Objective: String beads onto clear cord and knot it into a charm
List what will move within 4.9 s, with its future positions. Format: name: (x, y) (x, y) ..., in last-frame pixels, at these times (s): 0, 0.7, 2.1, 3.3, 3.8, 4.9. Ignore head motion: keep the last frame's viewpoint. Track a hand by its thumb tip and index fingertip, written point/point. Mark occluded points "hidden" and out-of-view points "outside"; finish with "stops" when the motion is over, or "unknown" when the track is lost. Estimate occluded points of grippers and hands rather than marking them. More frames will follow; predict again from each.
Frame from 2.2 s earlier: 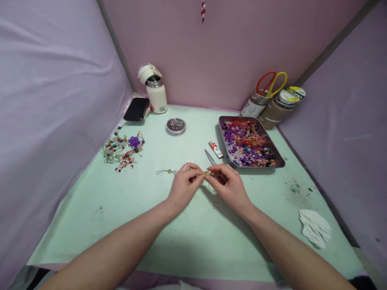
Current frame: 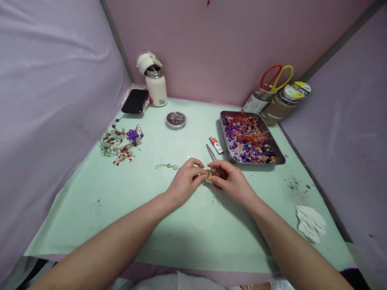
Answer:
thin pale green cord with beads: (175, 167) (176, 167) (196, 168) (174, 166) stops
left hand: (205, 174)/(209, 178) (206, 176)/(210, 179) (196, 164)/(202, 159) (208, 170)/(208, 172) (207, 177)/(210, 179) (208, 171)/(211, 170)
right hand: (209, 176)/(208, 167) (213, 173)/(212, 180) (215, 165)/(214, 165) (205, 177)/(205, 176) (208, 172)/(205, 173) (208, 172)/(208, 178)

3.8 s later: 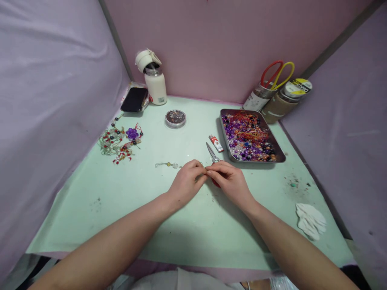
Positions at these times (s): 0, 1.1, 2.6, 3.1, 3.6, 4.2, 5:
thin pale green cord with beads: (177, 166) (174, 165) (184, 168) (191, 168) (189, 162) (186, 167) (211, 174)
left hand: (206, 175)/(210, 178) (208, 169)/(211, 168) (215, 190)/(208, 194) (171, 163)/(173, 156) (165, 161)/(166, 164) (161, 165)/(163, 167) (210, 175)/(210, 169)
right hand: (208, 170)/(205, 171) (208, 170)/(208, 177) (211, 182)/(212, 188) (239, 156)/(239, 159) (258, 146)/(260, 150) (255, 154)/(257, 156) (256, 162)/(256, 162)

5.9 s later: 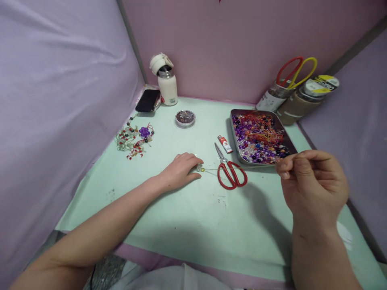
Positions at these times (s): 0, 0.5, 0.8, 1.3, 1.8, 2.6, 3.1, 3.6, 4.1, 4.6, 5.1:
thin pale green cord with beads: (203, 169) (204, 167) (194, 165) (193, 166) (198, 170) (198, 173) (193, 165) (195, 168) (194, 166) (194, 165) (193, 163)
left hand: (201, 175)/(203, 165) (203, 167)/(203, 169) (196, 158)/(195, 166) (195, 161)/(200, 166) (197, 168)/(200, 170) (197, 167)/(197, 170) (192, 161)/(193, 166) (194, 162)/(197, 168) (195, 164)/(192, 167) (194, 162)/(192, 164) (193, 159)/(192, 162)
right hand: (294, 158)/(302, 158) (299, 156)/(306, 156) (293, 153)/(300, 153) (285, 153)/(292, 153) (293, 154)/(303, 155) (276, 162)/(284, 162) (197, 164)/(196, 165) (201, 164)/(201, 170) (199, 166)/(201, 159) (200, 166)/(196, 167) (197, 168)/(196, 170)

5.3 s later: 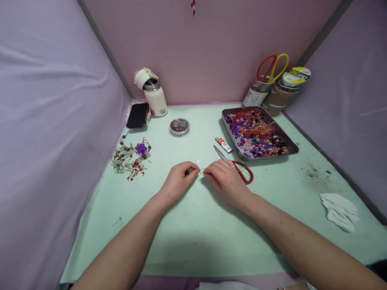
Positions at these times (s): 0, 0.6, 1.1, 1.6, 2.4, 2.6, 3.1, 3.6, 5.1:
left hand: (197, 172)/(200, 173) (204, 172)/(207, 175) (204, 174)/(210, 167) (205, 173)/(207, 174) (207, 176)/(208, 177) (206, 174)/(207, 175) (203, 173)/(204, 173) (202, 170)/(205, 171) (205, 170)/(205, 170)
right hand: (206, 174)/(204, 176) (205, 169)/(207, 172) (206, 170)/(208, 170) (205, 173)/(209, 169) (211, 169)/(210, 171) (209, 170)/(209, 170) (214, 168)/(212, 169) (208, 171)/(208, 171) (206, 173)/(207, 178)

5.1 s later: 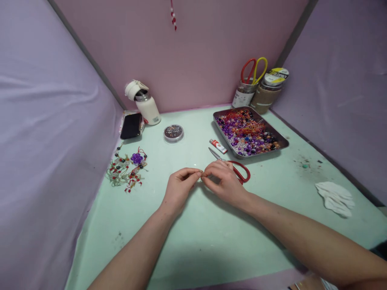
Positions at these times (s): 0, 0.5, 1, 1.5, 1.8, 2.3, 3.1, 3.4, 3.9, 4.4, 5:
thin pale green cord with beads: (201, 174) (200, 171) (196, 179) (197, 177) (192, 177) (183, 176) (178, 170) (179, 173) (183, 175) (186, 176) (194, 175)
left hand: (203, 173)/(202, 173) (197, 170)/(196, 170) (197, 173)/(194, 173) (198, 174)/(196, 174) (190, 167)/(189, 167) (182, 162)/(180, 162) (179, 161)/(178, 158) (182, 162)/(181, 158) (185, 164)/(186, 160) (186, 164)/(187, 160) (196, 172)/(197, 171)
right hand: (203, 176)/(205, 181) (217, 164)/(216, 164) (204, 179)/(191, 178) (200, 182)/(195, 185) (198, 189)/(194, 191) (191, 227)/(187, 232) (179, 178)/(183, 185) (180, 180)/(184, 185) (185, 176)/(189, 181) (186, 176)/(190, 180) (193, 169)/(195, 170)

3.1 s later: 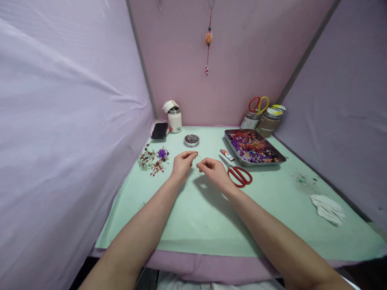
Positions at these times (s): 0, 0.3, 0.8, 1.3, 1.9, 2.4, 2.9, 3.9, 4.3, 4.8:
thin pale green cord with beads: (197, 160) (198, 162) (200, 165) (202, 165) (209, 165) (216, 168) (210, 165) (207, 164) (206, 165) (203, 167)
left hand: (199, 153)/(198, 152) (201, 155)/(200, 153) (203, 156)/(203, 155) (203, 156)/(204, 155) (210, 164)/(211, 164) (217, 174)/(215, 174) (212, 164)/(213, 164) (208, 158)/(209, 158) (209, 162)/(209, 159) (204, 156)/(204, 155)
right hand: (198, 164)/(200, 170) (198, 166)/(200, 172) (202, 165)/(204, 170) (203, 163)/(205, 169) (209, 158)/(209, 161) (239, 142)/(237, 145) (212, 157)/(213, 160) (211, 158)/(213, 158) (209, 162)/(209, 164) (212, 159)/(211, 162)

